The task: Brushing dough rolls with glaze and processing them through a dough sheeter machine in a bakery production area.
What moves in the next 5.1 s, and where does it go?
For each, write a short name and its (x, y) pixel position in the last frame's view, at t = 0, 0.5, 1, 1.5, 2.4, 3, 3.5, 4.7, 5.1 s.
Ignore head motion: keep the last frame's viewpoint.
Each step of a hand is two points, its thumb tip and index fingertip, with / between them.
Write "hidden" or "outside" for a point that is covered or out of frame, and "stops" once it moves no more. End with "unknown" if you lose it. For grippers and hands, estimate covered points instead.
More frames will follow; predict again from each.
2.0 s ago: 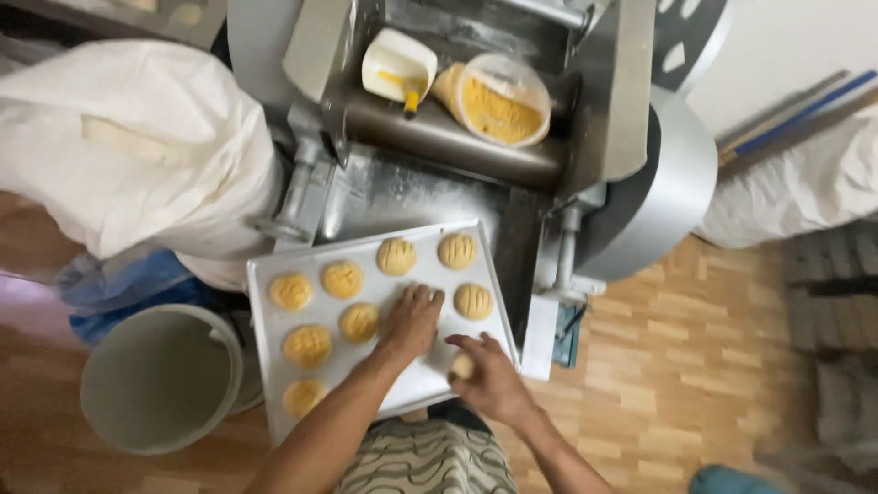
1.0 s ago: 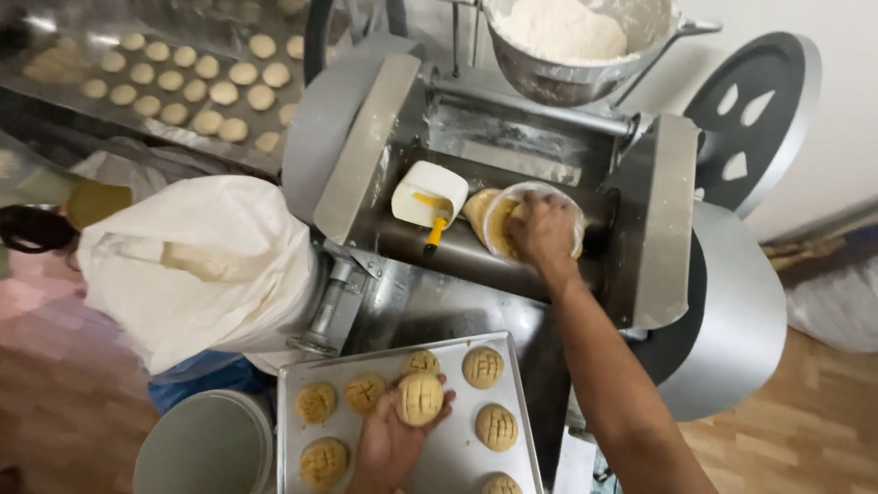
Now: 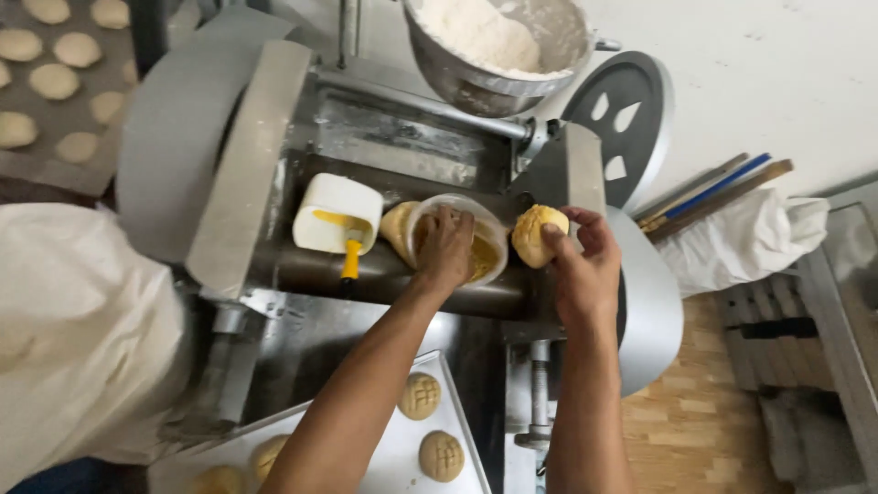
scored round dough roll: (539, 235) (557, 257) (560, 282) (539, 369) (589, 470) (554, 476) (548, 466) outside (382, 486)
scored round dough roll: (410, 293) (437, 255) (462, 221) (447, 326) (495, 244) (477, 241) (439, 327) hidden outside
left hand: (472, 255)/(469, 226) (481, 253)/(488, 230) (466, 226)/(468, 200) (429, 316)/(447, 291) (502, 256)/(492, 230) (483, 256)/(480, 231) (424, 317)/(443, 303) outside outside
right hand: (547, 227)/(561, 212) (566, 249)/(580, 231) (585, 271)/(587, 250) (559, 338)/(528, 324) (611, 455)/(578, 429) (576, 456)/(544, 425) (570, 439)/(542, 412) (366, 464)/(364, 457) (384, 423)/(374, 404)

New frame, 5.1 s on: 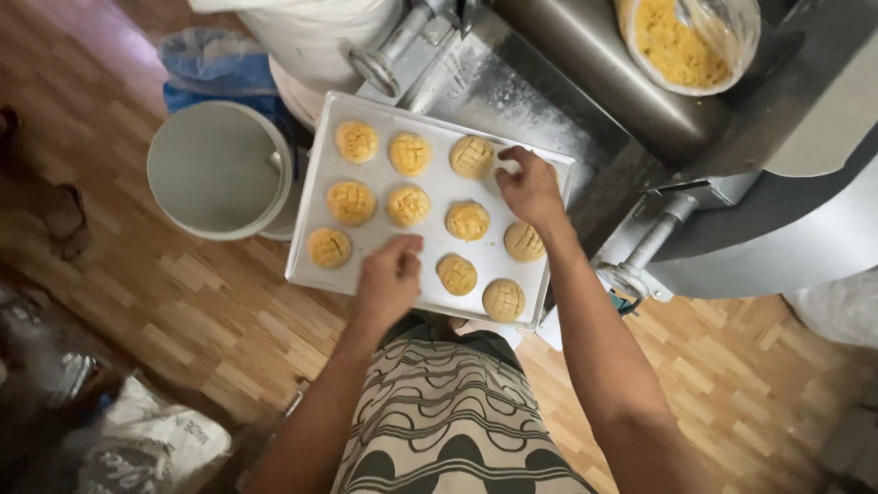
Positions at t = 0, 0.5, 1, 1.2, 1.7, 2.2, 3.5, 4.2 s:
scored round dough roll: (472, 156) (513, 167) (559, 178) (660, 102) (682, 6) outside (823, 88) (776, 194)
scored round dough roll: (535, 187) (535, 187) hidden hidden hidden (537, 147) (722, 49) (649, 50)
left hand: (414, 258)/(426, 242) (432, 167)/(447, 156) (539, 166)/(547, 148) (552, 201)/(573, 177) (526, 210)/(543, 173) (537, 127)/(548, 137) (708, 65)/(737, 33) (658, 21)/(674, 13)
right hand: (499, 173)/(499, 156) (450, 169)/(459, 131) (577, 168)/(584, 163) (668, 88)/(692, 102) (655, 9)/outside (663, 2)/outside (855, 92)/(864, 96) (814, 197)/(812, 188)

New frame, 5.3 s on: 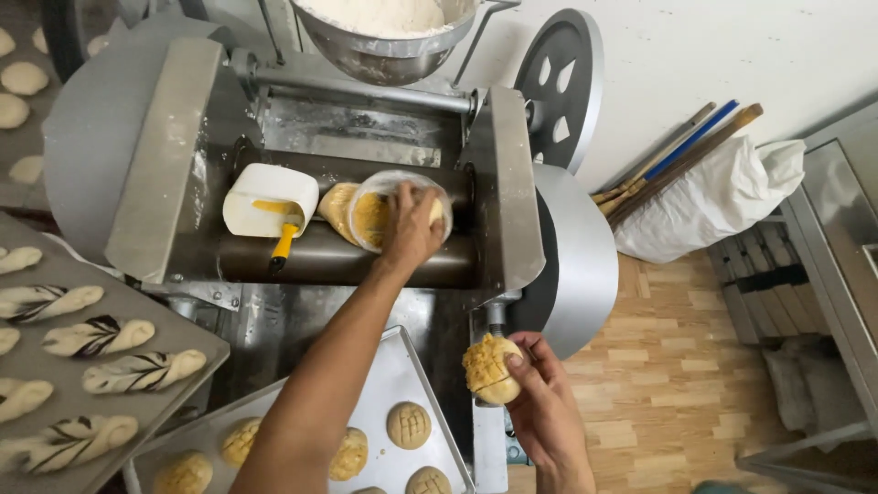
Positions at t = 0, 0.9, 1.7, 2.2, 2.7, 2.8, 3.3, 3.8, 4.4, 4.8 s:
scored round dough roll: (492, 369) (410, 378) (374, 368) stops
scored round dough roll: (434, 209) (311, 373) (320, 396) stops
scored round dough roll: (409, 424) (409, 424) (409, 424) (422, 417) (436, 410) (433, 393) (389, 203) (383, 195) (374, 200) (419, 202)
scored round dough roll: (428, 483) (428, 483) (428, 483) (428, 483) hidden hidden hidden (369, 480) (362, 428) (359, 322)
left hand: (437, 222)/(438, 195) (306, 358)/(306, 345) (309, 367)/(313, 372) (287, 376)/(293, 383) (440, 491)/(435, 457) outside/(443, 473) (442, 473)/(441, 469) outside/(384, 470) (340, 416)/(366, 391) (346, 318)/(350, 280)
right hand: (513, 357)/(511, 347) (418, 359)/(404, 355) (378, 352)/(377, 338) (395, 450)/(388, 409) (432, 407)/(444, 377) (440, 382)/(439, 366) (360, 205)/(384, 205) (367, 209)/(381, 188) (364, 212)/(372, 192) (415, 204)/(434, 195)

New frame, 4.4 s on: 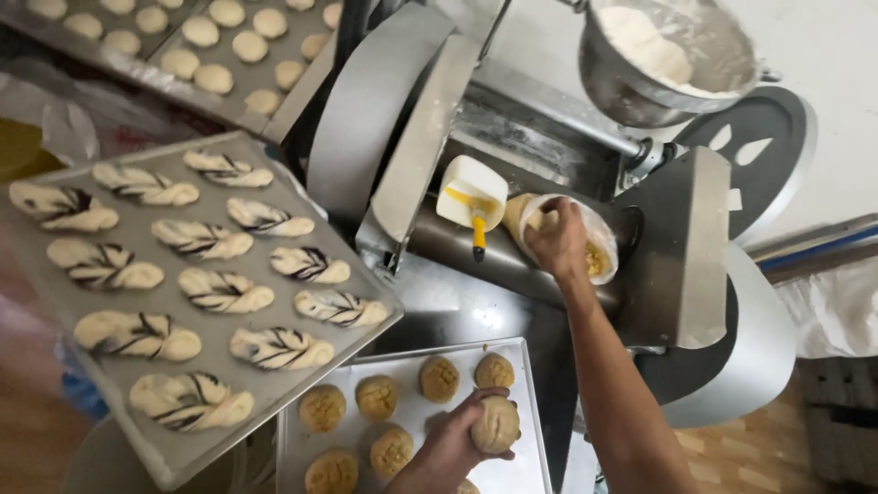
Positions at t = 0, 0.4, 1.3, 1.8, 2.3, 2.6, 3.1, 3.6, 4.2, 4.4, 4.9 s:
scored round dough roll: (545, 220) (593, 235) (703, 367) (696, 386) (650, 434) (656, 464) (643, 460) (616, 452) (633, 465) (640, 467) (571, 436)
scored round dough roll: (495, 424) (515, 327) (586, 244) (567, 225) (556, 316) (547, 244) (591, 260) (595, 249) (562, 236) (543, 272) (512, 480)
left hand: (482, 407)/(504, 392) (511, 320)/(517, 287) (579, 249)/(596, 229) (569, 217)/(575, 205) (562, 298)/(569, 285) (561, 258)/(550, 218) (588, 252)/(611, 237) (589, 250)/(615, 241) (566, 235)/(570, 214) (533, 269)/(548, 249) (513, 468)/(516, 455)
right hand: (534, 227)/(548, 212) (593, 237)/(611, 234) (724, 382)/(743, 372) (725, 403)/(732, 384) (683, 436)/(646, 407) (693, 469)/(654, 435) (676, 463)/(659, 446) (644, 452)/(636, 437) (663, 467)/(646, 447) (673, 470)/(651, 447) (585, 419)/(571, 404)

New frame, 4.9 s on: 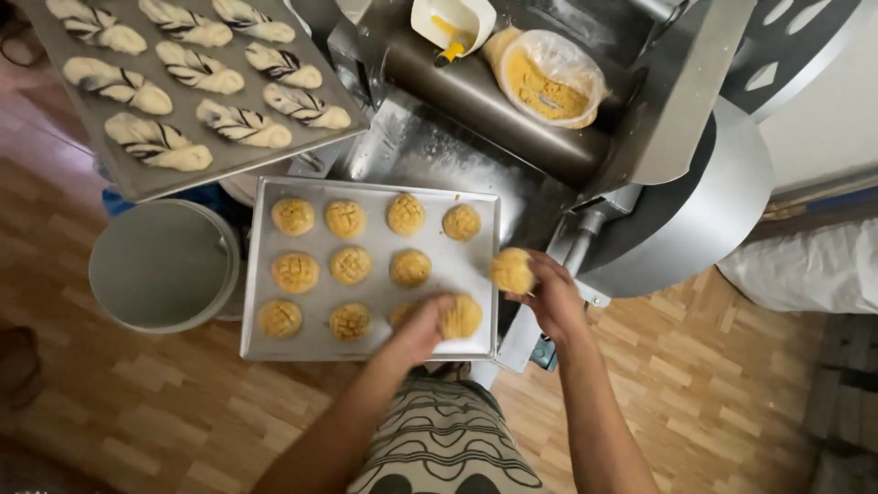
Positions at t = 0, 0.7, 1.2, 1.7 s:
scored round dough roll: (513, 270) (465, 284) stops
scored round dough roll: (460, 316) (472, 323) (455, 334) (455, 334)
left hand: (457, 295)/(465, 290) (471, 324)/(466, 313) (242, 325)/(233, 314) (245, 274)/(257, 274)
right hand: (529, 257)/(522, 247) (492, 258)/(488, 255) (495, 313)/(500, 296) (492, 343)/(504, 329)

